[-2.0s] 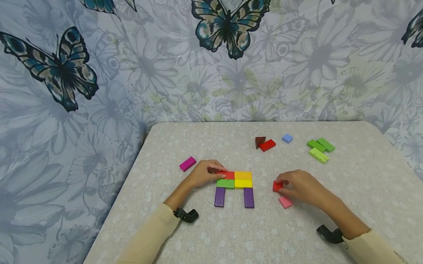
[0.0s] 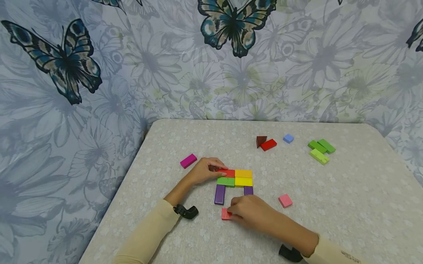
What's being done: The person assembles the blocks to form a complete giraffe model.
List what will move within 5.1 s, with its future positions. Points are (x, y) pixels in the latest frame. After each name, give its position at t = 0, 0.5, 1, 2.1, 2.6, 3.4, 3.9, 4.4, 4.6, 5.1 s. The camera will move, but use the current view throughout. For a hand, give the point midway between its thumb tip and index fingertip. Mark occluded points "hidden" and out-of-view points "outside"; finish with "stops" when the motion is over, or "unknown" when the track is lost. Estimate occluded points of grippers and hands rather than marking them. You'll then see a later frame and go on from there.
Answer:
coral red square block: (226, 214) (221, 213) (218, 210) stops
pink square block: (286, 200) (286, 200) (286, 200) (286, 200) (286, 200) (286, 202) (281, 204) (268, 207) (263, 209) (258, 212)
right hand: (223, 217) (220, 217) (217, 217) (233, 204) (268, 200) (282, 206) (277, 206) (265, 210) (260, 211) (255, 214)

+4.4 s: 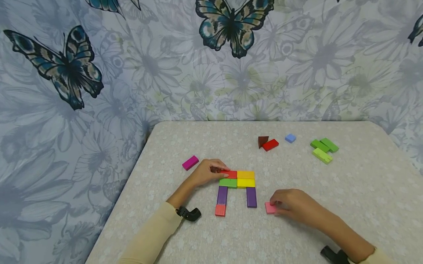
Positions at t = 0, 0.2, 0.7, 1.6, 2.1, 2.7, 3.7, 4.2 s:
pink square block: (270, 208) (265, 210) (260, 212) (253, 212) stops
right hand: (267, 211) (262, 212) (257, 215) (249, 216) (248, 216) (247, 215) (262, 161) (266, 145)

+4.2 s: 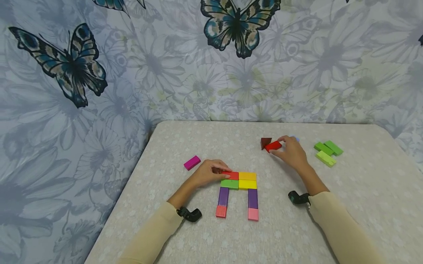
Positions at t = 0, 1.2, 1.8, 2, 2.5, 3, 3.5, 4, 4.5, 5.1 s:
red rectangular block: (273, 147) (266, 169) (263, 175) stops
lime rectangular block: (326, 158) (326, 158) (326, 158) (326, 158) (326, 158) (326, 158) (324, 161) (319, 162) (306, 163) (284, 168)
right hand: (270, 146) (263, 174) (259, 181) (259, 181) (260, 181) (289, 155) (324, 161) (312, 164) (299, 164) (278, 171)

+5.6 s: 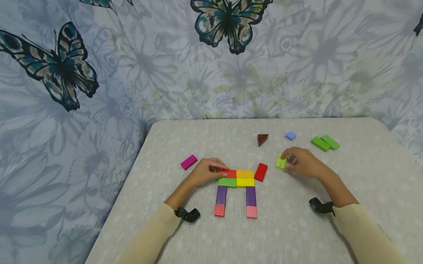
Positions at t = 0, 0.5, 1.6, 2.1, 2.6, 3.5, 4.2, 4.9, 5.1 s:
lime rectangular block: (282, 161) (276, 159) (269, 157) stops
green rectangular block: (321, 144) (321, 144) (321, 144) (321, 144) (321, 144) (321, 144) (321, 144) (313, 148) (310, 147)
right hand: (278, 165) (272, 161) (265, 155) (263, 156) (263, 157) (262, 157) (294, 138) (307, 143) (304, 148)

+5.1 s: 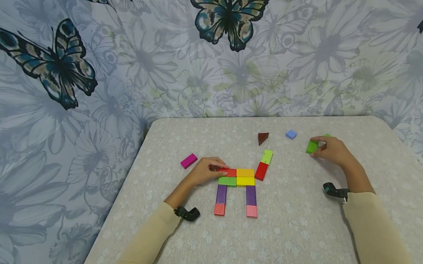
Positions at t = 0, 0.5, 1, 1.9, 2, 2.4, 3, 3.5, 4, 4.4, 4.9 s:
green rectangular block: (312, 147) (302, 147) (278, 145) (272, 144) stops
right hand: (305, 147) (295, 147) (273, 146) (269, 144) (269, 144) (268, 144) (268, 145) (267, 146) (267, 144) (279, 135) (316, 126)

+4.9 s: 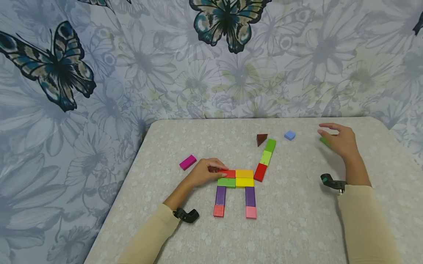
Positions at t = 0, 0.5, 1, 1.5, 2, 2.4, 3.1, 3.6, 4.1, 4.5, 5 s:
green rectangular block: (326, 142) (328, 142) (322, 142) (320, 142) (306, 137) (294, 136) (279, 133) (276, 134) stops
right hand: (314, 126) (324, 136) (319, 143) (316, 142) (303, 137) (289, 137) (274, 134) (272, 134) (270, 136) (270, 136) (277, 129)

